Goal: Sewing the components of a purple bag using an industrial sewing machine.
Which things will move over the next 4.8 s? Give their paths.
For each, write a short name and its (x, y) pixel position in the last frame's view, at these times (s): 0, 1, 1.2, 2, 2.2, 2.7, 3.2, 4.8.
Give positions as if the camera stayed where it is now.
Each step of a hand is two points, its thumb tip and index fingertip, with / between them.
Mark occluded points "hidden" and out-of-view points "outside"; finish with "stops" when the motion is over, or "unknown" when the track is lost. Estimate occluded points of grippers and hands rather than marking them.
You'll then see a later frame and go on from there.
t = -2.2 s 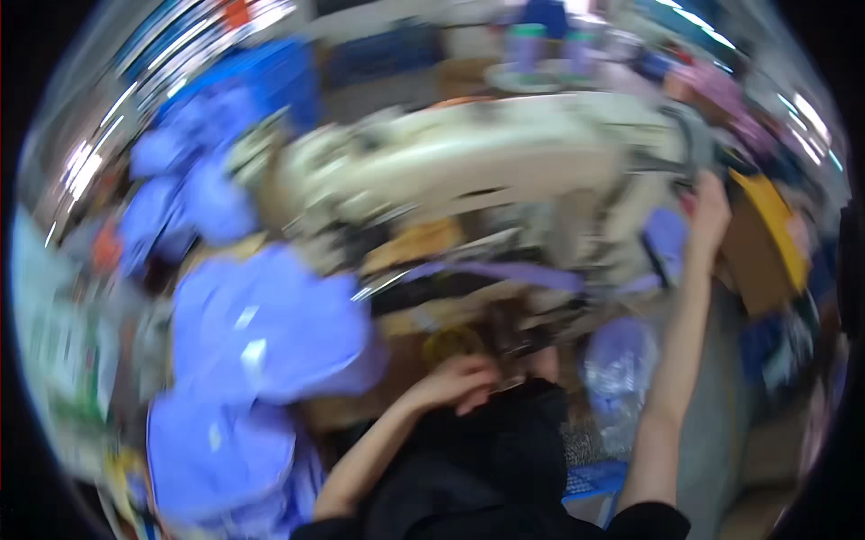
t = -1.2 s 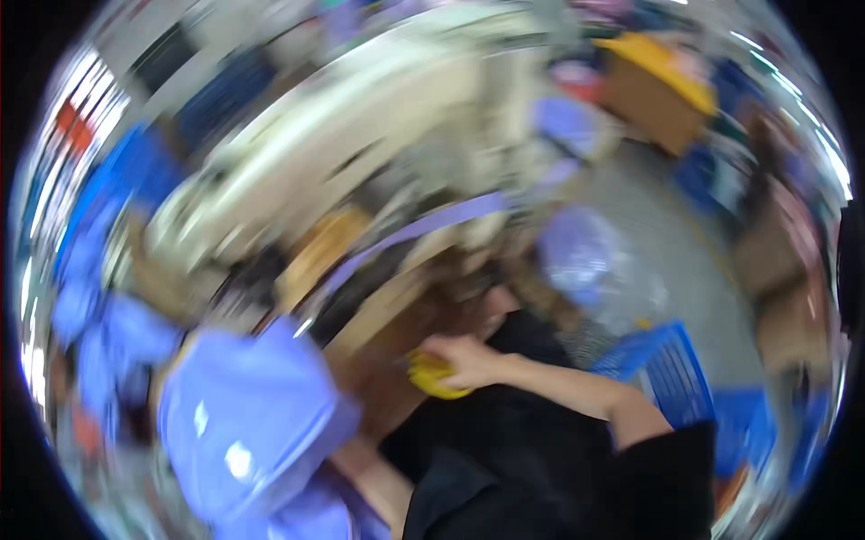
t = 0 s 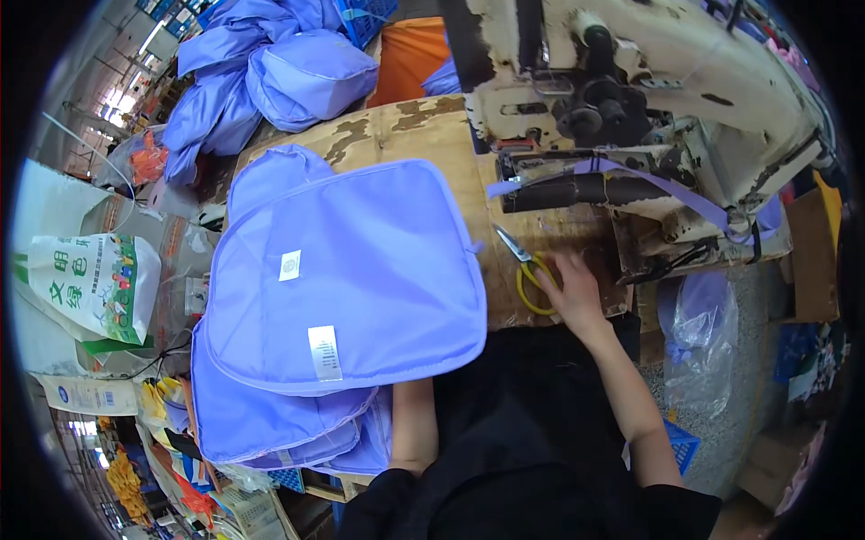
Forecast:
purple fabric bag: (347, 277) (358, 285) (348, 298) (355, 228) (353, 221) (340, 198) (374, 205) (374, 250)
yellow-handled scissors: (527, 267) (545, 272) stops
left hand: (385, 305)/(402, 282) (383, 302)/(404, 278) (375, 307)/(393, 281) (374, 264)/(399, 231) (371, 254)/(401, 219) (387, 226)/(414, 198) (391, 218)/(412, 195) (327, 103)/(341, 107)
right hand: (542, 279)/(545, 260) (503, 273)/(501, 271) (501, 274)/(497, 269) (535, 206)/(531, 203) (532, 209)/(532, 212) (526, 208)/(526, 218) (771, 197)/(753, 200) unknown

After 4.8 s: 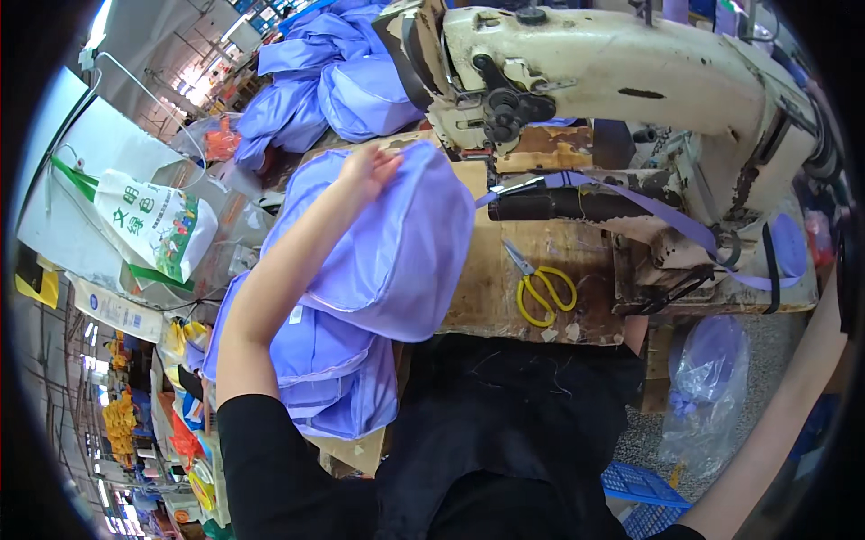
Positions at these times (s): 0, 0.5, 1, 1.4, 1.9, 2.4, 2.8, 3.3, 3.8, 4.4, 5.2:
purple fabric bag: (392, 243) (379, 269) (369, 248) (369, 233) (369, 233) (369, 233) (410, 244) (353, 221) (371, 207) (348, 153) (382, 284)
purple binding tape: (642, 201) (638, 198) (644, 199) (629, 195) (594, 186) (600, 191) (635, 201) stops
left hand: (372, 120)/(384, 124) (492, 223)/(499, 221) (452, 216)/(452, 214) (483, 217)/(485, 211) (492, 184)/(493, 176) (445, 171)/(446, 163) (361, 189)/(347, 196) (217, 176)/(221, 178) (241, 146)/(246, 148) (229, 121)/(236, 127) (286, 353)/(281, 352)

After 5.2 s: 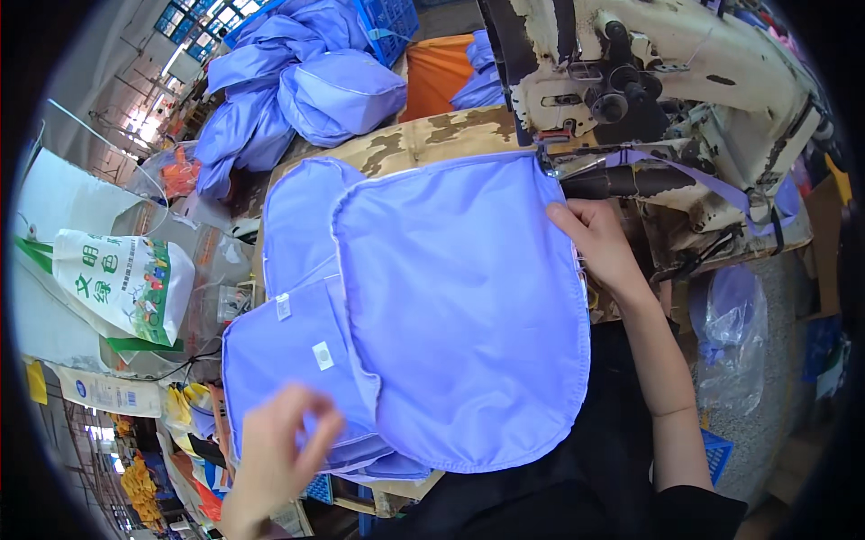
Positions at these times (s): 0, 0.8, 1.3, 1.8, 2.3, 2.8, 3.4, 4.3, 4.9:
purple fabric bag: (459, 310) (454, 292) (442, 236) (426, 181) (367, 159) (424, 268) (419, 237) (425, 278) (432, 233)
left hand: (339, 419)/(331, 418) (286, 273)/(300, 292) (276, 190)/(295, 206) (278, 136)/(287, 171) (313, 250)/(308, 312) (463, 416)/(453, 421) (343, 175)/(342, 174) (253, 298)/(252, 209) (275, 221)/(267, 171)
right hand: (551, 214)/(562, 244) (548, 196)/(569, 228) (552, 203)/(568, 232) (553, 208)/(564, 238) (549, 199)/(554, 229) (567, 238)/(579, 272) (540, 252)/(544, 291) (550, 200)/(559, 226) (561, 206)/(566, 227)

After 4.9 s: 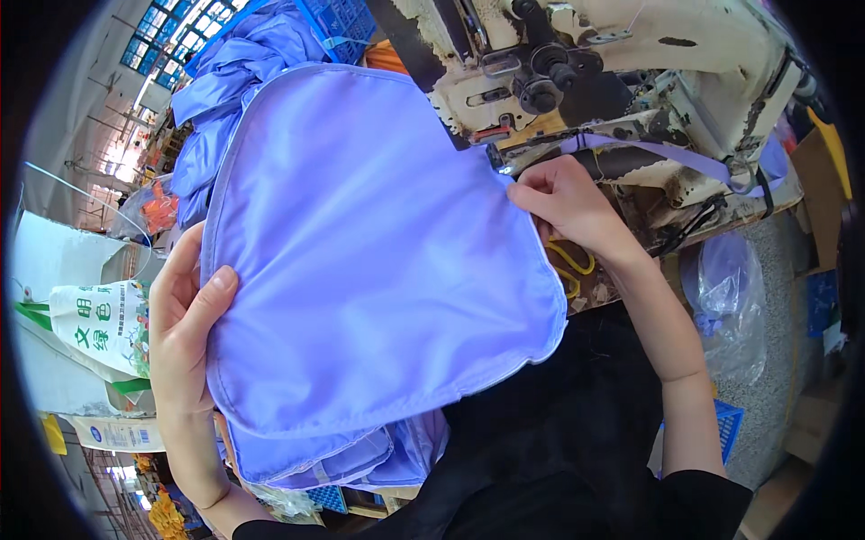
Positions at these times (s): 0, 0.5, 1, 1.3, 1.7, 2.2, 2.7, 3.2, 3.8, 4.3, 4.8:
purple fabric bag: (376, 256) (361, 209) (324, 182) (323, 207) (322, 269) (361, 247) (492, 264) (456, 283) (444, 270) (405, 269) (372, 261)
yellow-handled scissors: (566, 263) (566, 263) (566, 263) (566, 263) (566, 263) (566, 263) (548, 256) (554, 270) (558, 263) (570, 246) (576, 251)
left hand: (227, 269)/(218, 218) (234, 213)/(229, 177) (220, 236)/(202, 194) (228, 274)/(199, 233) (383, 426)/(332, 374) (439, 380)/(421, 369) (484, 304)/(500, 295) (473, 205)/(470, 192) (497, 212)/(501, 212) (261, 267)/(256, 256) (196, 302)/(192, 291)
right hand: (520, 202)/(528, 223) (519, 211)/(533, 234) (509, 192)/(508, 226) (506, 191)/(506, 225) (498, 191)/(501, 218) (541, 222)/(533, 220) (560, 267)/(560, 251) (560, 294)/(569, 272) (551, 283)/(574, 253) (568, 257)/(578, 243) (513, 210)/(512, 227)

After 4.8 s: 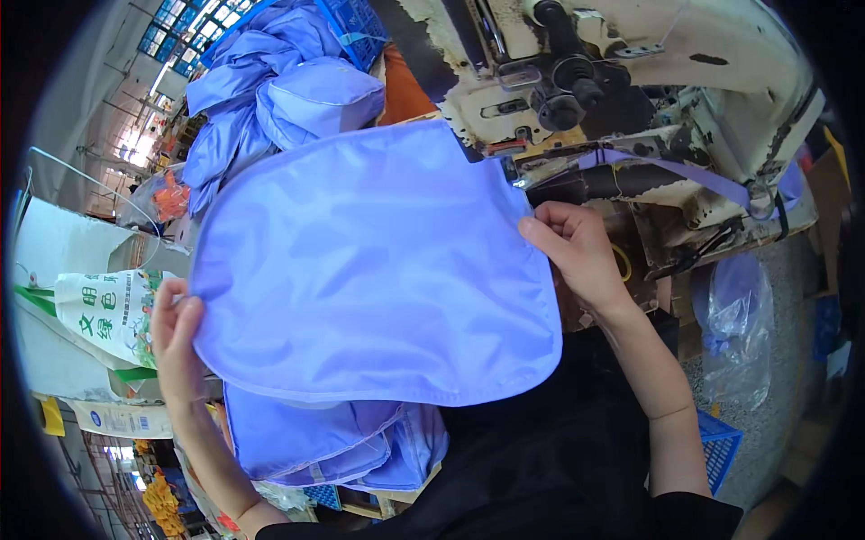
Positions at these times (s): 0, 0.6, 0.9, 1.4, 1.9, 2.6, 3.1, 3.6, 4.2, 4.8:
purple fabric bag: (378, 267) (409, 239) (409, 239) (403, 244) (406, 237) (374, 263) (375, 267) (390, 292) (387, 291) (384, 299)
yellow-handled scissors: (618, 261) (618, 261) (618, 261) (618, 261) (590, 262) (557, 280) stops
left hand: (199, 301)/(196, 289) (253, 388)/(252, 364) (509, 412)/(518, 412) (487, 225)/(512, 202) (454, 254)/(479, 221) (412, 287)/(424, 263) (426, 284)/(441, 259) (440, 309)/(462, 284) (442, 288)/(462, 263) (450, 304)/(475, 278)
right hand: (525, 224)/(523, 241) (660, 217)/(647, 223) unknown

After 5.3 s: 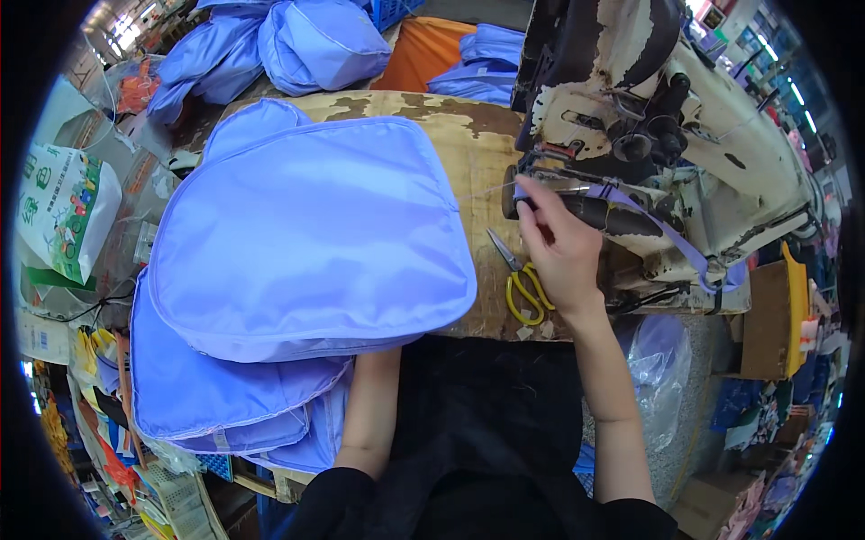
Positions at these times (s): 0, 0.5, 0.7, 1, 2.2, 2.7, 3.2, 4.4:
purple fabric bag: (314, 240) (341, 206) (340, 204) (334, 200) (387, 188) (380, 179) (347, 150) (305, 106)
yellow-handled scissors: (520, 281) (520, 281) (520, 281) (520, 281) (520, 281) (520, 281) (514, 273) (528, 250)
left hand: (359, 251)/(397, 224) (374, 264)/(409, 240) (372, 264)/(404, 242) (370, 254)/(399, 233) (531, 250)/(540, 225) (490, 209)/(487, 196) (396, 228)/(388, 218) (369, 117)/(358, 122)
right hand: (519, 222)/(519, 211) (544, 215)/(543, 217) (533, 221)/(530, 239) (529, 213)/(525, 239) (817, 212)/(815, 200) (814, 203)/(811, 203) (523, 291)/(533, 270) (514, 263)/(529, 249)

